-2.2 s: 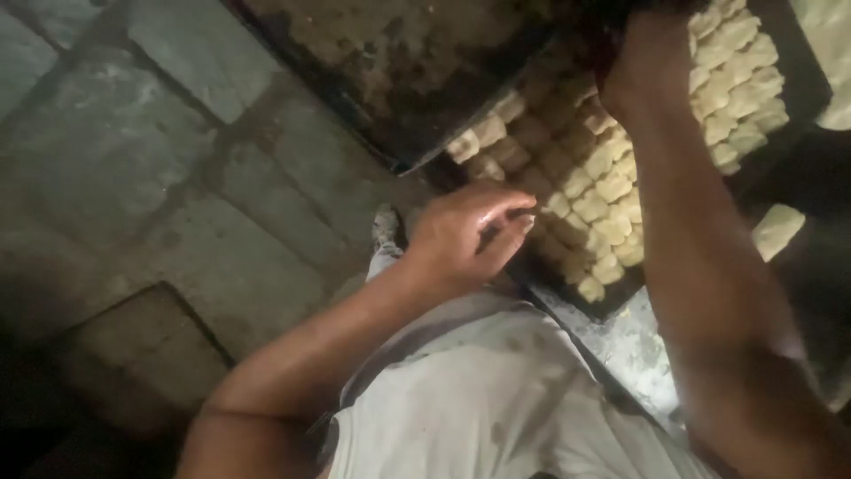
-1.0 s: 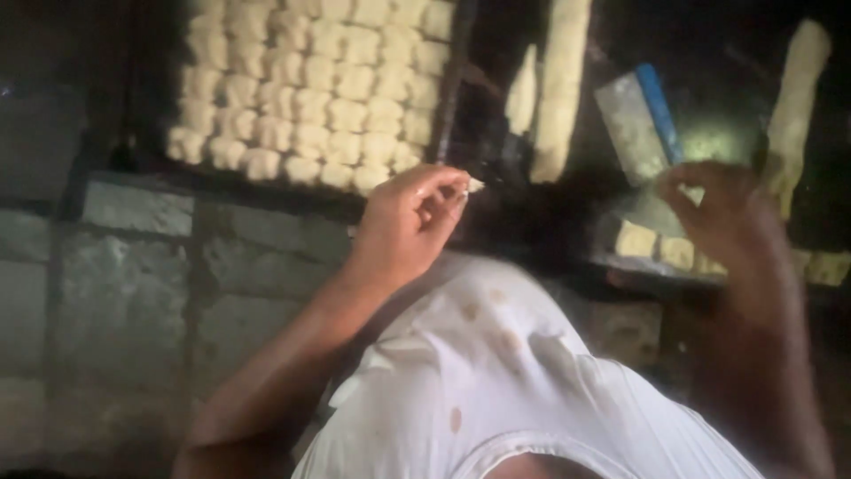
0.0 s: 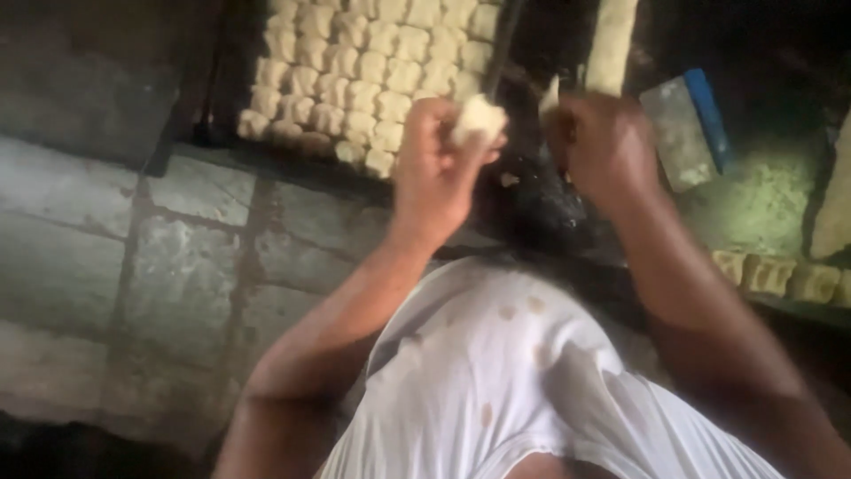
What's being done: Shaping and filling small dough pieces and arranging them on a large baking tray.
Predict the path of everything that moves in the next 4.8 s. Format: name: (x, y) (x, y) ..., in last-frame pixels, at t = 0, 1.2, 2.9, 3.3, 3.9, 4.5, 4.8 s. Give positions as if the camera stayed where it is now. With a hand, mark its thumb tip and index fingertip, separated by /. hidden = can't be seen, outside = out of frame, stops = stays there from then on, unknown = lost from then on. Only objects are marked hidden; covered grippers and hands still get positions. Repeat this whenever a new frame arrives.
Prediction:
small square dough piece: (477, 122) (556, 162) (491, 120) hidden hidden hidden hidden
small square dough piece: (726, 267) (726, 267) (726, 267) (726, 267) (726, 267) (726, 267) (614, 234)
thin dough scrap: (549, 98) (530, 149) stops
left hand: (482, 131)/(463, 106) (567, 172)/(585, 162) (452, 149)/(435, 97) (362, 137)/(362, 121) (356, 137)/(356, 130) (536, 178)/(537, 161) (574, 234)/(572, 211)
right hand: (569, 135)/(554, 129) (582, 186)/(600, 180) (484, 99)/(490, 86) outside outside (705, 249)/(715, 236) (622, 239)/(618, 226)

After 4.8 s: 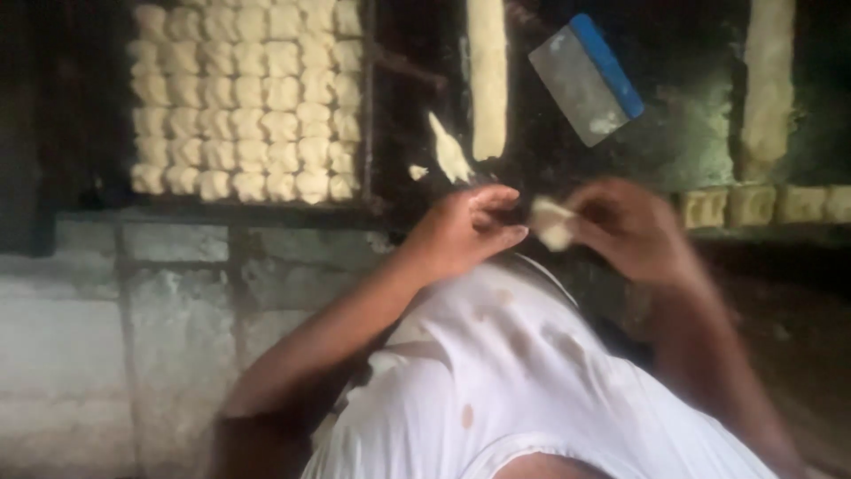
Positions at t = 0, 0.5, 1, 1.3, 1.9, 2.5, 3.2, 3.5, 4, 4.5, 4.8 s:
small square dough piece: (552, 224) (384, 154) (399, 170) (448, 189) (469, 194) (468, 195) (454, 178) (481, 177) (449, 51) hidden hidden
thin dough scrap: (449, 149) (451, 158) (452, 167) (453, 172) hidden hidden hidden hidden hidden hidden hidden
left hand: (517, 228)/(515, 204) (392, 163)/(384, 139) (403, 176)/(403, 164) (457, 220)/(461, 191) (457, 179)/(461, 160) (469, 208)/(472, 176) (441, 182)/(426, 140) (358, 167)/(347, 133) (296, 187)/(283, 164) (276, 200)/(268, 183) (277, 202)/(266, 186)
right hand: (576, 221)/(571, 207) (486, 181)/(477, 167) (475, 230)/(466, 219) (469, 183)/(472, 148) (479, 207)/(479, 205) (479, 179)/(488, 174) (467, 178)/(463, 161) (523, 147)/(521, 140) (454, 45)/(475, 19) outside (343, 22)/(359, 1)

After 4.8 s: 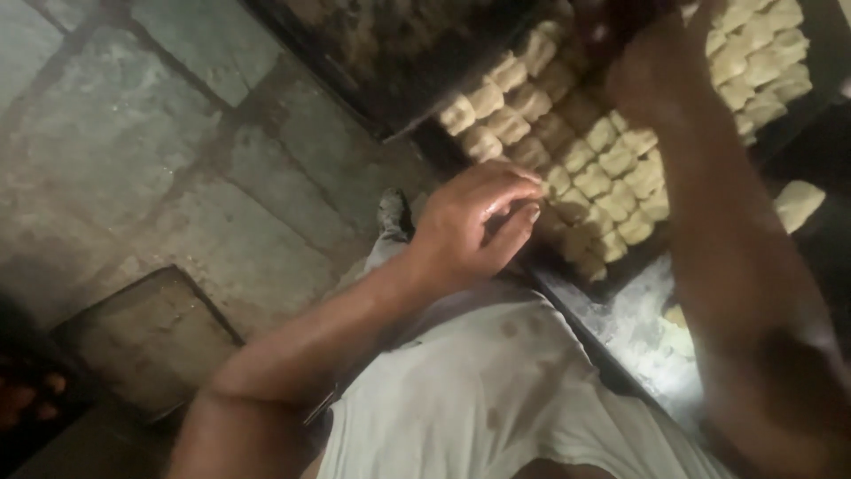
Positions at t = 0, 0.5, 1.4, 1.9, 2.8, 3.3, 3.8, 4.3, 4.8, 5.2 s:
small square dough piece: hidden hidden (738, 410) (799, 419) (790, 394) (743, 333) (705, 329) (630, 254) (727, 135) hidden
left hand: (533, 211)/(538, 189) (584, 244)/(593, 229) (655, 374)/(662, 321) (664, 329)/(683, 313) (676, 331)/(672, 304) (633, 247)/(642, 225) (622, 278)/(626, 261) (602, 222)/(629, 179) (551, 196)/(571, 157) (523, 183)/(534, 156)
right hand: (615, 35)/(635, 26) (781, 233)/(777, 226) (664, 356)/(671, 340) (643, 353)/(665, 349) (642, 338)/(673, 345) (657, 363)/(661, 345) (638, 275)/(649, 277) (636, 243)/(639, 231) (720, 156)/(740, 127) outside

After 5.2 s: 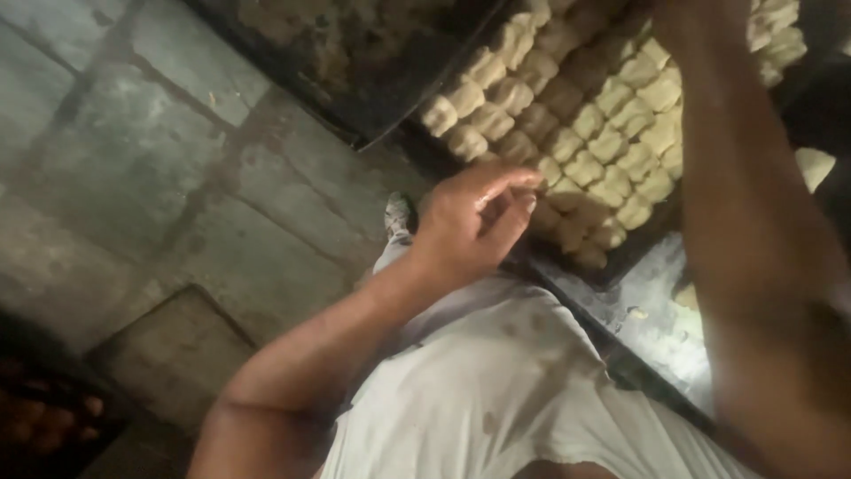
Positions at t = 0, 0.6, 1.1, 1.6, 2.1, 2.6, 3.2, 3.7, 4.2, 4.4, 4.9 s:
small square dough piece: (825, 431) (825, 431) (825, 431) (749, 367) (741, 351) (755, 374) (724, 336) (634, 254) (639, 242) (685, 102) hidden
left hand: (529, 200)/(537, 175) (563, 214)/(570, 198) (637, 290)/(646, 277) (683, 347)/(680, 315) (652, 298)/(660, 284) (692, 356)/(683, 342) (663, 306)/(672, 278) (624, 254)/(631, 185) (528, 206)/(543, 174) (504, 197)/(512, 168) (489, 203)/(492, 178)
right hand: outside (700, 73)/(703, 66) (770, 385)/(767, 371) (693, 360)/(704, 319) (645, 333)/(678, 332) (674, 327)/(671, 313) (658, 328)/(672, 335) (614, 243)/(621, 232) (643, 247)/(650, 224) (688, 100)/(698, 77) outside

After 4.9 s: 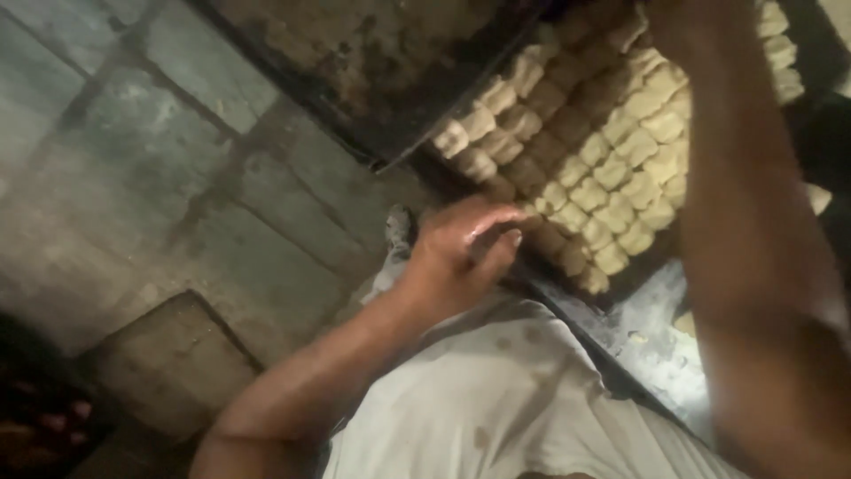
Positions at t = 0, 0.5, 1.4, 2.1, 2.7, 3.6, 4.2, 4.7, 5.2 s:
small square dough piece: hidden hidden (687, 391) (720, 380) (702, 348) (632, 271) hidden hidden hidden
left hand: (518, 235)/(521, 212) (548, 234)/(556, 216) (687, 395)/(707, 362) (698, 363)/(705, 353) (663, 343)/(686, 320) (604, 257)/(624, 217) (514, 232)/(519, 208) (510, 234)/(514, 209) (538, 232)/(540, 217)
right hand: outside (702, 47)/(697, 31) (698, 405)/(707, 390) (689, 362)/(709, 356) (656, 378)/(705, 367) (628, 267)/(647, 254) unknown

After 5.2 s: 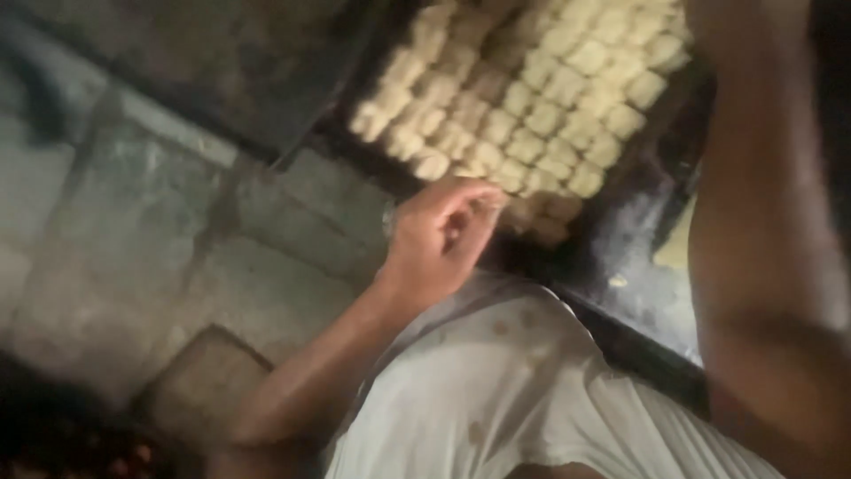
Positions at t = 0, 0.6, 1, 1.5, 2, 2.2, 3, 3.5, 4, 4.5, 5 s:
dough scraper with blue handle: (771, 229) (771, 229) (771, 229) (771, 229) (702, 290) (680, 275) (823, 325) stops
small square dough piece: hidden (829, 376) (791, 385) (690, 292) (663, 285) (664, 287) (736, 315) (784, 339) (670, 288) (684, 304) (677, 295)
left hand: (497, 207)/(498, 193) (635, 269)/(648, 260) (680, 340)/(692, 303) (621, 265)/(621, 239) (617, 247)/(613, 231) (610, 263)/(616, 236) (630, 260)/(644, 245) (682, 305)/(668, 284) (581, 248)/(556, 254) (620, 260)/(625, 230) (606, 248)/(607, 237)
right hand: (687, 5)/(686, 9) (767, 360)/(785, 349) (716, 352)/(722, 331) (661, 185)/(752, 134) (690, 277)/(710, 267) (666, 258)/(673, 233) (634, 300)/(670, 277) (670, 274)/(672, 258) (664, 226)/(670, 184) (640, 257)/(658, 256) (630, 248)/(642, 243)

